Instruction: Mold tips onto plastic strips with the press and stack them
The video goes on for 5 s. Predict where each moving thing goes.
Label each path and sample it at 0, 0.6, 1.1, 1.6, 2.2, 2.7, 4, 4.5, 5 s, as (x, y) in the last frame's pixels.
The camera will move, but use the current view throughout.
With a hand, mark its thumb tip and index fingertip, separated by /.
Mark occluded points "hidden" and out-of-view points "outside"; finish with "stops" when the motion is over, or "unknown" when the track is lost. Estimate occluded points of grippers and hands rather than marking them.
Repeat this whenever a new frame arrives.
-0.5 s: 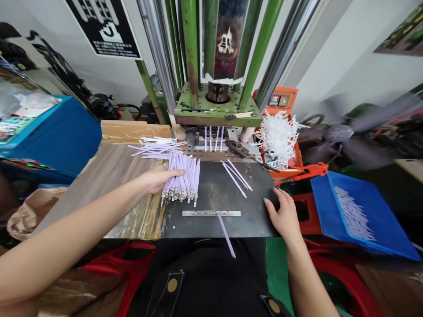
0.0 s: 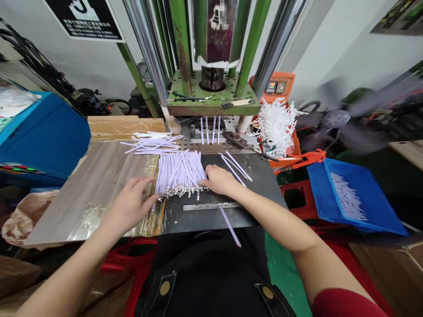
set of four purple strips: (210, 129) (210, 129) (210, 129) (210, 129) (210, 129) (210, 129) (208, 135) (201, 137) (218, 157)
purple strip: hidden (204, 169) (188, 213) (216, 220) hidden hidden (208, 217) stops
purple strip: hidden (206, 174) (250, 202) (237, 195) (238, 204) (238, 211) stops
left hand: (160, 196)/(158, 182) (210, 198)/(210, 183) (206, 207)/(208, 208) (205, 208)/(210, 205) (132, 215)/(137, 215) (193, 210)/(196, 209) (205, 127)/(204, 124) (209, 127)/(206, 130) (212, 156)/(210, 159)
right hand: (201, 181)/(206, 176) (208, 193)/(215, 194) (231, 202)/(229, 204) (228, 207)/(224, 202) unknown

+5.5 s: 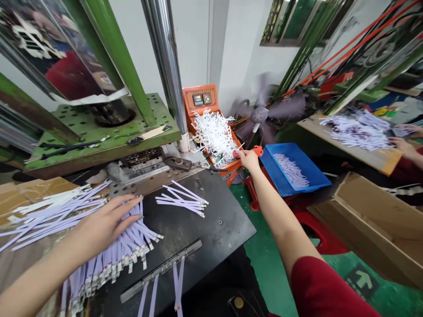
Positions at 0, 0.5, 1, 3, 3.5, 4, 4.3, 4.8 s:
slotted metal jig bar: (162, 270) (162, 270) (162, 270) (148, 172) (147, 170) (147, 170) (147, 170) hidden
slotted metal jig bar: (142, 166) (142, 166) (155, 176) (204, 218) (204, 218) (204, 218) (204, 218) (202, 223)
purple strip: (176, 286) (176, 286) (176, 286) (156, 175) stops
purple strip: (154, 296) (154, 296) (154, 296) (144, 179) stops
purple strip: (181, 280) (181, 280) (181, 280) (162, 173) stops
right hand: (240, 151)/(237, 156) (184, 152)/(182, 156) (180, 176)/(177, 173) (157, 160)/(147, 155) (233, 255)/(230, 255) (233, 242)/(228, 237) (230, 248)/(228, 246) (216, 226)/(212, 223)

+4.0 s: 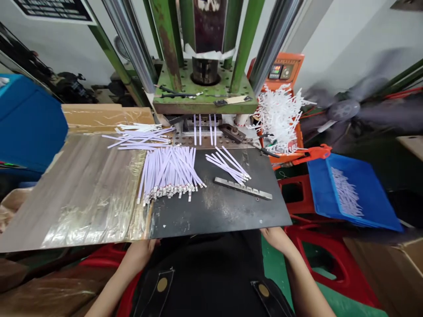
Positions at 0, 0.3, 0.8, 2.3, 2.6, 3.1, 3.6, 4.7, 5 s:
slotted metal jig bar: (243, 188) (243, 188) (239, 191) (206, 218) (206, 218) (201, 218) (216, 215) (203, 215) (208, 215)
purple strip: hidden hidden hidden (228, 171) (249, 188) (236, 222) (226, 247) stops
purple strip: hidden hidden hidden hidden hidden hidden (264, 212) (249, 239) (249, 239)
purple strip: hidden hidden hidden (177, 203) (175, 189) (152, 148) (179, 249) (198, 234) (198, 234)
left hand: (156, 235)/(157, 240) (157, 234)/(159, 240) (160, 262)/(169, 257) (189, 200)/(187, 199) (186, 188)/(185, 185) (147, 172)/(150, 169) (201, 221)/(206, 223) (186, 206)/(196, 204) (181, 217)/(194, 212)
right hand: (256, 222)/(250, 216) (253, 224)/(248, 222) (256, 198)/(251, 194) (215, 194)/(217, 190) (223, 204)/(223, 203) (221, 215)/(215, 218) (233, 215)/(227, 217) (219, 218)/(213, 216) (224, 217)/(217, 211)

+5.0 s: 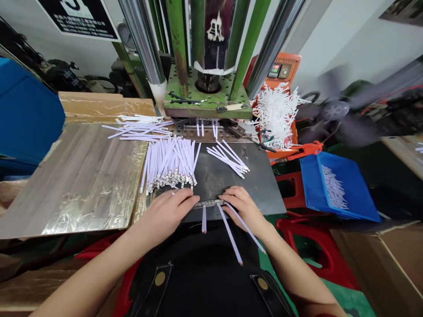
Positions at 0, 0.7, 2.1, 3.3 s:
slotted metal jig bar: hidden (207, 120) hidden (223, 186)
purple strip: (246, 227) (244, 228) (231, 230) (231, 230)
purple strip: hidden (168, 228) (190, 220) (190, 220)
left hand: (185, 203)/(197, 198) (193, 208)/(196, 210) unknown

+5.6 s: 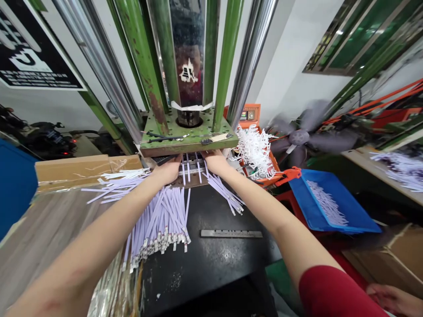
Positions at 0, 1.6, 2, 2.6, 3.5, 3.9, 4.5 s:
slotted metal jig bar: (231, 233) (231, 233) (231, 233) (209, 272) (209, 281) (209, 281) (214, 281)
purple strip: hidden hidden hidden hidden (203, 209) (222, 234) (236, 282)
purple strip: hidden hidden hidden hidden hidden (147, 312) (197, 311)
right hand: (203, 154)/(197, 151) (253, 255)/(247, 250) (259, 288)/(250, 280) (210, 247)/(214, 241) (218, 215)/(215, 208) (248, 229)/(247, 234) (221, 268)/(217, 277)

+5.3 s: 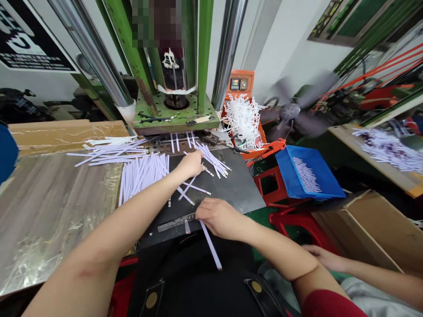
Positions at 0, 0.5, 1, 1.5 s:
slotted metal jig bar: (185, 219) (193, 216) (188, 219) (193, 215)
purple strip: hidden hidden (136, 265) (187, 252)
purple strip: hidden (189, 174) (233, 214) (226, 246)
left hand: (203, 168)/(203, 158) (157, 199)/(166, 193) (171, 227)/(174, 227) (176, 224)/(182, 224)
right hand: (204, 215)/(200, 220) (210, 175)/(206, 174) (211, 211)/(211, 216) (209, 216)/(207, 222)

